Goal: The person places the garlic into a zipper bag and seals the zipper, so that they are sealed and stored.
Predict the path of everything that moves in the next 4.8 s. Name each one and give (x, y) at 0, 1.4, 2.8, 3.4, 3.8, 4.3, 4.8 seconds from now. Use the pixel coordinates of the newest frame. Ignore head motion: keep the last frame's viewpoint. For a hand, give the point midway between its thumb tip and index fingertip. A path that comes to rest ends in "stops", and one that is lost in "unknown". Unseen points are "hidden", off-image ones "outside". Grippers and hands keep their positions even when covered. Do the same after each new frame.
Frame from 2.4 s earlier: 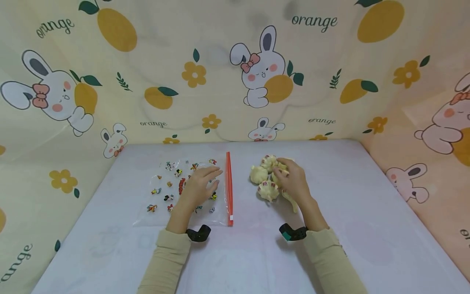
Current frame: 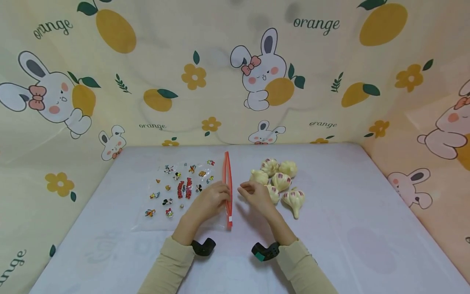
left hand: (234, 200) (241, 194) (221, 184) (218, 179) stops
right hand: (244, 188) (242, 191) (243, 191) (244, 187) (254, 185) (277, 184) (294, 184)

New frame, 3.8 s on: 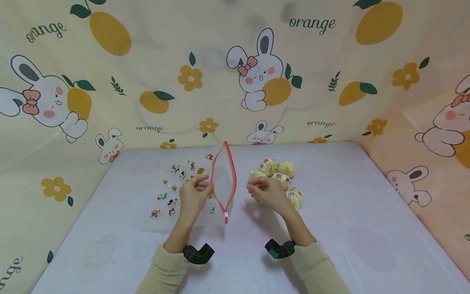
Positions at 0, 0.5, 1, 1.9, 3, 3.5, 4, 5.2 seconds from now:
purple-streaked garlic bulb: (295, 198) (295, 198) (295, 198) (292, 198) (294, 197) (290, 189) (273, 183) (246, 176)
right hand: (252, 186) (275, 185) (293, 184) (297, 194) (298, 193) (294, 186) (279, 178) (251, 175)

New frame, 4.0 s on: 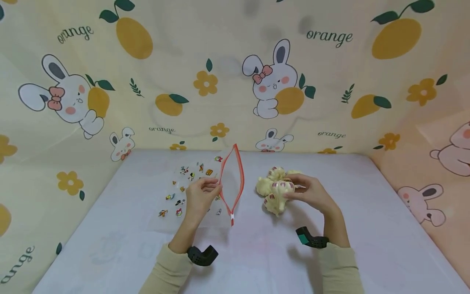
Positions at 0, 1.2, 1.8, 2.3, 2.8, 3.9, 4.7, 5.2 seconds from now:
purple-streaked garlic bulb: (283, 190) (256, 181) (250, 179) (242, 185) (238, 185) (215, 187) hidden hidden
right hand: (288, 186) (261, 181) (255, 179) (247, 184) (247, 185) (290, 184) (297, 187) (295, 188)

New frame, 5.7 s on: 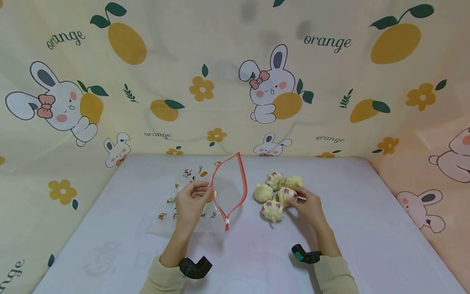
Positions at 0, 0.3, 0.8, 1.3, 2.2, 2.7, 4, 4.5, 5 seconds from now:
purple-streaked garlic bulb: (287, 196) (289, 194) (289, 190) (283, 185) (271, 186) (264, 186) (250, 186) (244, 188) (234, 194)
right hand: (294, 194) (295, 192) (295, 188) (289, 185) (277, 185) (271, 185) (256, 186) (248, 188) (245, 191)

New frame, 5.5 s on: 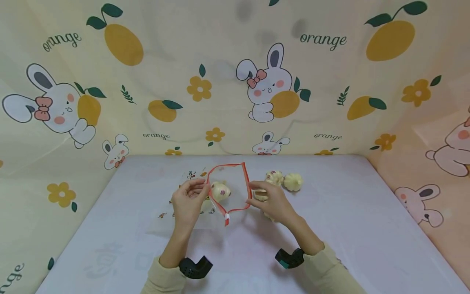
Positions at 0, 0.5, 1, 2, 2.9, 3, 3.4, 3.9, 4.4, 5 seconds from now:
right hand: (251, 193) (261, 195) (269, 197) (276, 201) (276, 207) (276, 207) (276, 209) (276, 210) (277, 208) (277, 204)

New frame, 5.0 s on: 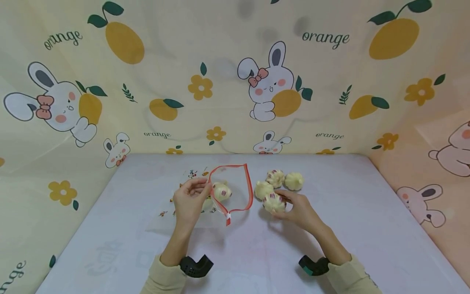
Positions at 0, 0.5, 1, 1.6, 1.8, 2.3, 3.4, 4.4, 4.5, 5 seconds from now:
purple-streaked garlic bulb: (275, 203) (273, 200) (269, 197) (263, 194) (259, 194) (252, 195) (233, 201) stops
right hand: (278, 204) (277, 200) (273, 198) (266, 195) (263, 195) (257, 195) (250, 197) (258, 205) (257, 206) (253, 210)

